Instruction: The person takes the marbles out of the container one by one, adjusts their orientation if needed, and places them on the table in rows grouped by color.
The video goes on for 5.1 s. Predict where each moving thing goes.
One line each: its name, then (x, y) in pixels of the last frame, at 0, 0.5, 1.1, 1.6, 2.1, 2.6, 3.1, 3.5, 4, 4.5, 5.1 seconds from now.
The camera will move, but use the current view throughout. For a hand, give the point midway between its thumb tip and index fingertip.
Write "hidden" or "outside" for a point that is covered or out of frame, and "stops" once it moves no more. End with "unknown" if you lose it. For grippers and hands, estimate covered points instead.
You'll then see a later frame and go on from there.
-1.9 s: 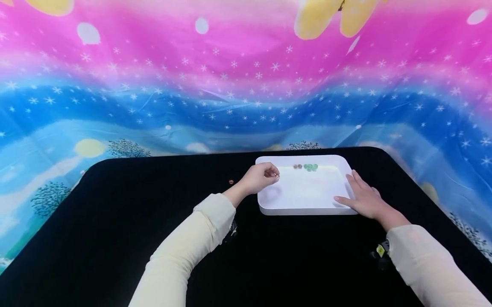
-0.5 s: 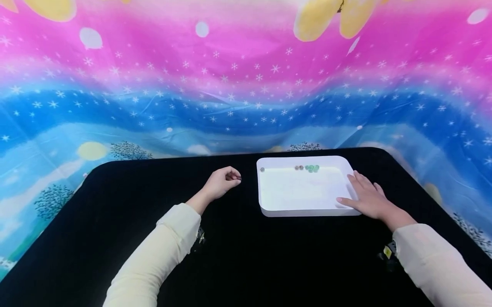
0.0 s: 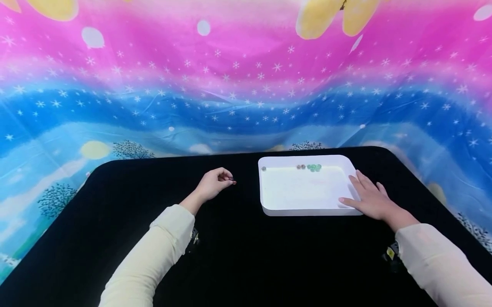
brown glass marble: (231, 179) (220, 179) (217, 181) stops
left hand: (234, 180) (224, 181) (219, 183) (221, 183) (221, 184) (219, 182) (223, 176) (236, 175) (253, 172) (267, 172) (279, 170)

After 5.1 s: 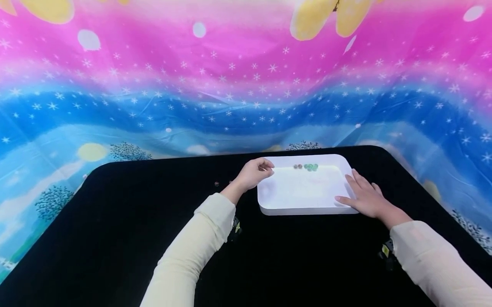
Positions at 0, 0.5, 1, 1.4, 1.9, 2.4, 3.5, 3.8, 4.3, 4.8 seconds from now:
left hand: (276, 170) (284, 169) (292, 168) (297, 169) (303, 165) (302, 161) (299, 165) stops

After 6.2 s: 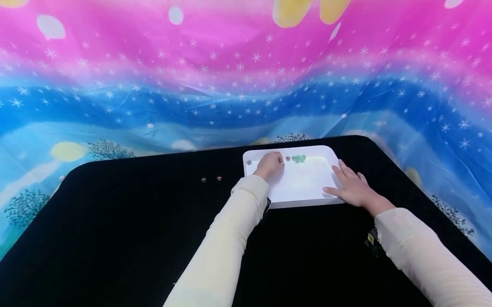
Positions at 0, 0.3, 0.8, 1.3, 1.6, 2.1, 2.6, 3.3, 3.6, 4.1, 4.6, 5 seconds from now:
brown glass marble: (281, 160) (282, 164) (285, 169) (286, 174) (283, 177) (271, 184) (254, 182) (225, 180) (212, 176) (198, 175) (183, 179) (181, 180)
left hand: (285, 164) (286, 167) (289, 171) (291, 177) (288, 180) (276, 185) (259, 182) (230, 181) (216, 176) (202, 175) (187, 179) (184, 180)

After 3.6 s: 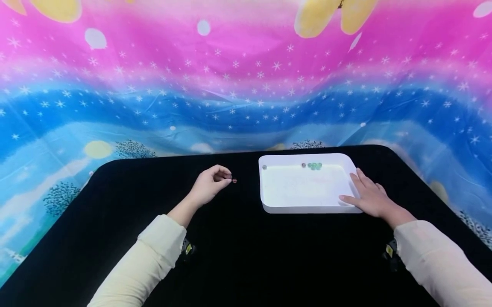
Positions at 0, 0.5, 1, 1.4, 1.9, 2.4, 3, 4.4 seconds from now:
brown glass marble: (229, 177) (216, 176) (201, 179) (199, 180) (199, 180) (199, 181) stops
left hand: (233, 178) (219, 176) (205, 179) (202, 181) (200, 181) (200, 181) (205, 183) (204, 182)

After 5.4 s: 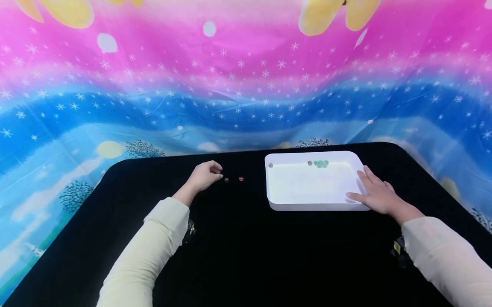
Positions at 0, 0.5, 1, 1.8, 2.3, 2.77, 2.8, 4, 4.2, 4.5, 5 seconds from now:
left hand: (224, 173) (250, 172) (268, 171) (287, 166) (295, 166) (303, 164) (303, 164) (313, 158) (312, 157) (314, 154) (316, 153)

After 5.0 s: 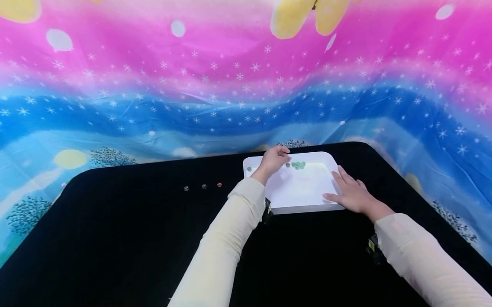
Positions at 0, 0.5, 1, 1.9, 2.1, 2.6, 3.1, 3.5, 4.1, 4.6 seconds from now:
reddish-brown glass marble: (288, 165) (288, 165) (288, 165) (287, 164) (286, 164) (284, 165) (284, 165) (285, 166) (282, 168) (272, 170)
left hand: (293, 155) (292, 161) (292, 165) (292, 166) (292, 167) (289, 167) (289, 169) (289, 169) (286, 171) (278, 171)

